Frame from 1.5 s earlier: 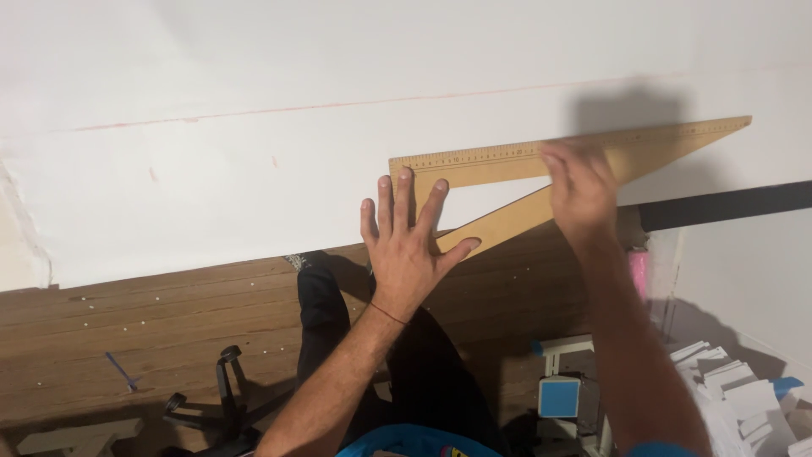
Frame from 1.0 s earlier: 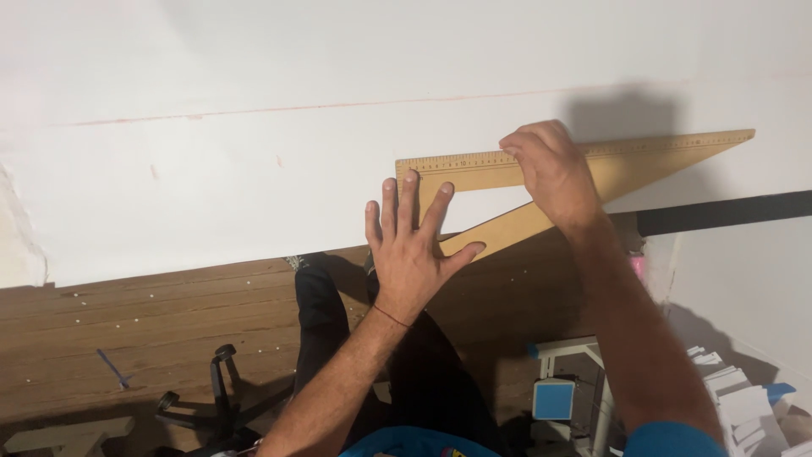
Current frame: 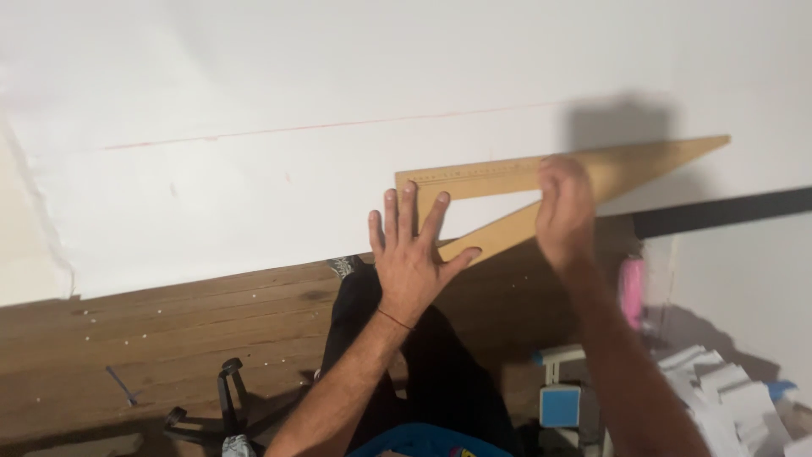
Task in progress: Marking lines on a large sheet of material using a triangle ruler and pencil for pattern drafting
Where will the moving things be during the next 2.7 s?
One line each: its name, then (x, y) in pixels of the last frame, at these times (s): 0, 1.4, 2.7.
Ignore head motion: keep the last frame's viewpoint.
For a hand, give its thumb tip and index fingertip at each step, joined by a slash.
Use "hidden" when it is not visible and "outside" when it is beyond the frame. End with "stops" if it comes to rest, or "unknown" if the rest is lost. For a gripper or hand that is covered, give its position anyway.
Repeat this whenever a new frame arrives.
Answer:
wooden triangle ruler: (520, 183) (608, 174) (613, 174)
left hand: (481, 252)/(447, 196) (573, 239)/(544, 185) (574, 238)/(546, 182)
right hand: (547, 179)/(544, 172) (592, 149)/(591, 144) (608, 151)/(605, 148)

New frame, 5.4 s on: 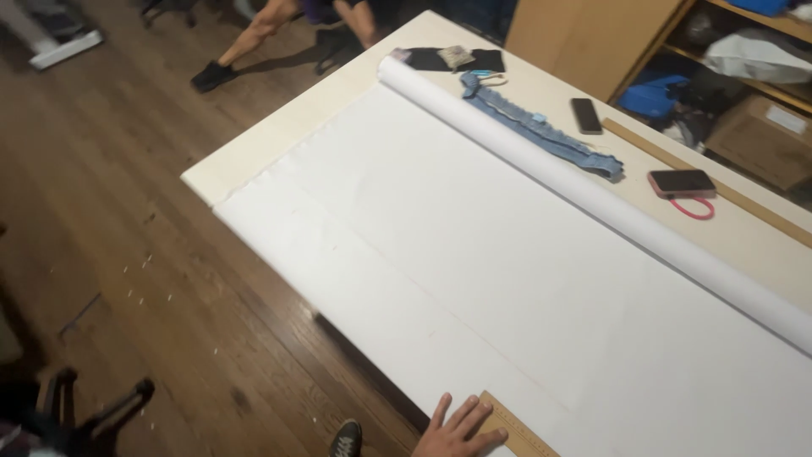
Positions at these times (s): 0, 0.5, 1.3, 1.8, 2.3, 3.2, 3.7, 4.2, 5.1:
wooden triangle ruler: (518, 435) (524, 450) outside outside outside outside outside outside outside
left hand: outside/(506, 428) outside/(499, 426) outside/(499, 415) outside/(506, 424) outside/(507, 423) outside/(505, 424) outside/(507, 427) outside outside

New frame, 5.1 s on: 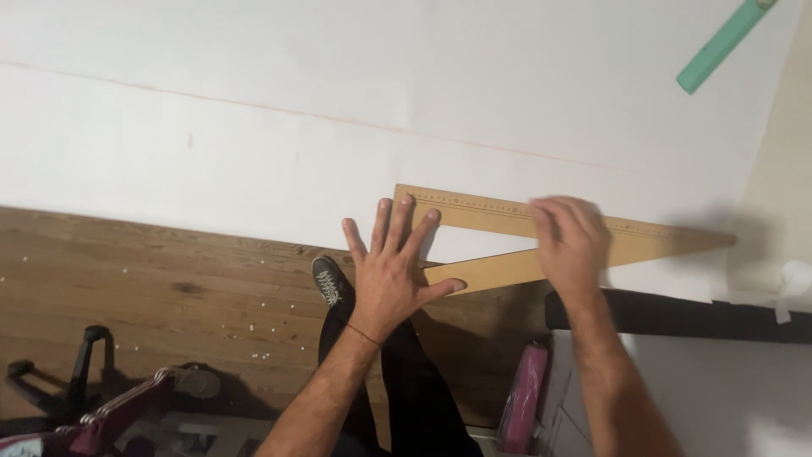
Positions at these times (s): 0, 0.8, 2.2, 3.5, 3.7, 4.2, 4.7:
wooden triangle ruler: (518, 226) (500, 219) (504, 221) (619, 240) (618, 239) (617, 238) (609, 234)
small red marking crayon: hidden (494, 192) (500, 185) (661, 268) (661, 268) (627, 236) (592, 202)
left hand: (464, 289)/(437, 212) (468, 285)/(440, 210) (469, 289)/(440, 211) (560, 299)/(532, 224) (561, 301)/(532, 224) stops
right hand: (532, 208)/(532, 207) (501, 193)/(495, 191) (505, 193)/(505, 187) (662, 272)/(662, 268) (664, 271)/(665, 269) (671, 266)/(671, 261) (597, 204)/(595, 200)

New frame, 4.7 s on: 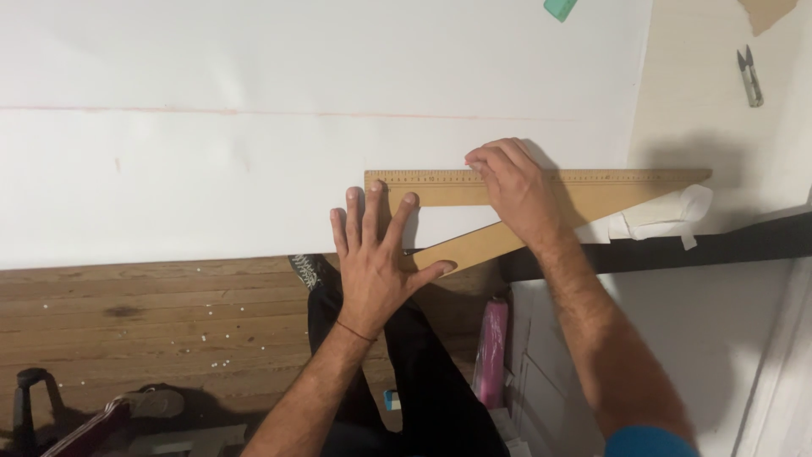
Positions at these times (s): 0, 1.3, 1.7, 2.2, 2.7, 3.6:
wooden triangle ruler: (487, 196) (535, 204) (588, 191) (587, 194) (590, 194) (581, 193)
small red marking crayon: (468, 163) hidden (598, 205) (596, 208) (600, 206) (566, 165)
left hand: (453, 268)/(412, 194) (491, 272)/(458, 201) (550, 262)/(518, 194) stops
right hand: (473, 163)/(471, 159) (551, 215)/(552, 213) (600, 204)/(600, 203) (599, 207)/(600, 206) (603, 206)/(603, 204) (572, 162)/(570, 161)

